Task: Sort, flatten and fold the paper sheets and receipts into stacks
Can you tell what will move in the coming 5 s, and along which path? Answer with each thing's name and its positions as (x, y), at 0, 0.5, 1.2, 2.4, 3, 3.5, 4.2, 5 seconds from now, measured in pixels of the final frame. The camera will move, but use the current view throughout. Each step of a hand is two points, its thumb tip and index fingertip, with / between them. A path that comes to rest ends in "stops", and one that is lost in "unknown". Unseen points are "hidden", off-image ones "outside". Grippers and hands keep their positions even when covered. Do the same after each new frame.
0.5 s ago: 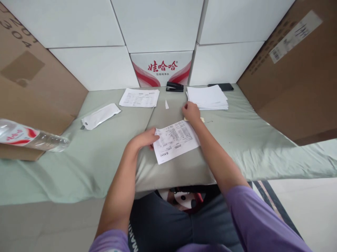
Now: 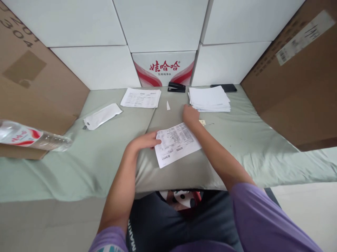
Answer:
printed receipt sheets: (177, 144) (176, 143) (170, 138) (158, 120) (158, 116) (173, 98) (207, 94) (216, 78)
left hand: (160, 144)/(167, 137) (163, 141)/(165, 136) (154, 132)/(157, 127) (143, 118)/(139, 109) (137, 113)/(136, 111) (141, 113)/(137, 110) (145, 116)/(144, 113) (149, 117)/(149, 116)
right hand: (187, 110)/(184, 109) (187, 111)/(183, 111) (187, 109)/(183, 110) (174, 99)/(175, 105) (174, 99)/(173, 103) (189, 95)/(185, 95) (196, 107)/(198, 96) (219, 76)/(216, 79)

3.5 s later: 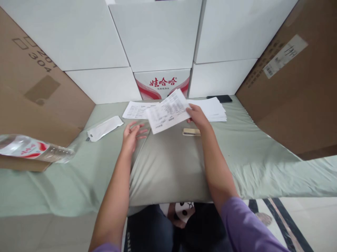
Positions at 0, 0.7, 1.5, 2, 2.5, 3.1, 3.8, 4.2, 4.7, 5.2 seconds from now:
printed receipt sheets: (168, 112) (201, 107) (206, 94) (206, 107) stops
bunch of printed receipt sheets: (136, 110) (136, 110) (136, 110) (136, 110) (136, 110) (136, 110) (136, 110) (145, 108) (159, 113) (181, 101)
left hand: (141, 125)/(137, 122) (145, 128)/(143, 125) (148, 129)/(148, 127) (150, 130)/(149, 128) (151, 130)/(150, 129) (144, 130)/(144, 128) (154, 118)/(154, 115) (148, 114)/(149, 117) (164, 121)/(163, 122) (155, 120)/(153, 113)
right hand: (185, 108)/(181, 107) (193, 118)/(195, 108) (212, 90)/(209, 93) (218, 109)/(218, 105) (222, 108)/(233, 98) (155, 129)/(153, 124) (160, 127)/(159, 123) (161, 126)/(160, 123) (164, 118)/(163, 116) (181, 108)/(182, 100)

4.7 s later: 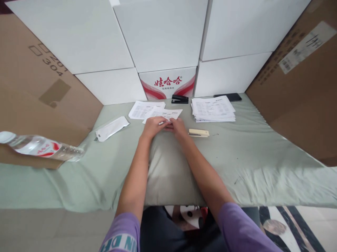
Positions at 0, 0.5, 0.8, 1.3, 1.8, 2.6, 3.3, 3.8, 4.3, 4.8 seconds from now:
bunch of printed receipt sheets: (163, 115) (186, 103) (190, 102) (194, 95) (159, 131) (157, 135) (161, 134) (157, 135) stops
left hand: (169, 122)/(168, 123) (160, 120)/(158, 114) (157, 119)/(157, 119) (161, 127)/(160, 124) (140, 126)/(141, 126) (139, 128)/(137, 128) (145, 126)/(146, 125) (138, 127)/(137, 128) (147, 129)/(146, 133) (146, 132)/(144, 126)
right hand: (169, 119)/(168, 116) (187, 108)/(187, 100) (190, 107)/(192, 99) (191, 101)/(194, 91) (171, 133)/(171, 125) (174, 135)/(175, 128) stops

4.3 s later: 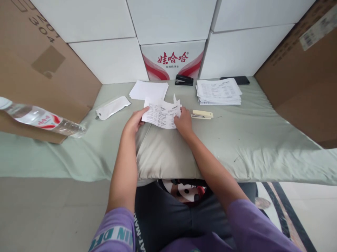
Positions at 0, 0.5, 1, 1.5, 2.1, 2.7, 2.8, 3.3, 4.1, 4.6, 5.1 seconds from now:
bunch of printed receipt sheets: (161, 115) (160, 113) (159, 107) (163, 107) (167, 112) (168, 111) (169, 112) (172, 109) (170, 113) (165, 109) (160, 104)
left hand: (150, 107)/(149, 112) (149, 111)/(146, 106) (143, 110)/(143, 102) (147, 109)/(146, 102) (152, 110)/(145, 100) (154, 109)/(149, 101) (155, 110)/(150, 102) (160, 111)/(159, 107) (158, 111)/(158, 110) (153, 109)/(152, 107) (148, 108)/(147, 103)
right hand: (177, 117)/(177, 110) (176, 116)/(177, 111) (176, 107)/(181, 104) (184, 101)/(187, 96) (187, 99)/(187, 96) (189, 98)/(187, 99) (192, 98)/(188, 98) (193, 97)/(188, 100) (188, 99)/(186, 102) (183, 102)/(183, 104) (177, 113)/(178, 109)

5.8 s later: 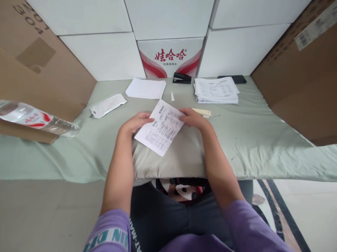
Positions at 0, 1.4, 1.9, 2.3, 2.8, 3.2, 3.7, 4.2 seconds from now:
bunch of printed receipt sheets: (160, 127) (169, 125) stops
left hand: (156, 120)/(157, 119) (164, 119)/(166, 118) stops
right hand: (180, 119)/(177, 119) (208, 102)/(208, 106) (215, 82)/(212, 85) (193, 101)/(191, 102) (192, 103)/(190, 103) (188, 105)/(188, 104) (186, 107)/(186, 105) (188, 106)/(185, 105)

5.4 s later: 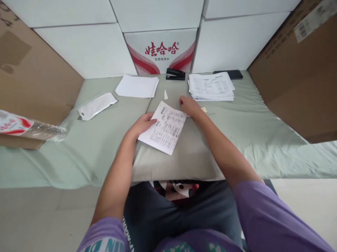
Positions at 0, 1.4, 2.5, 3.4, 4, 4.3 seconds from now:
bunch of printed receipt sheets: (163, 127) (148, 103) (237, 36) (211, 83) (210, 84) (209, 83)
left hand: (159, 121)/(161, 118) (138, 105)/(138, 102) (153, 112)/(153, 111) (156, 114)/(155, 115) stops
right hand: (183, 105)/(179, 105) (164, 99)/(169, 103) (231, 66)/(225, 61) (217, 92)/(214, 88) (213, 95)/(209, 90) (220, 86)/(214, 84)

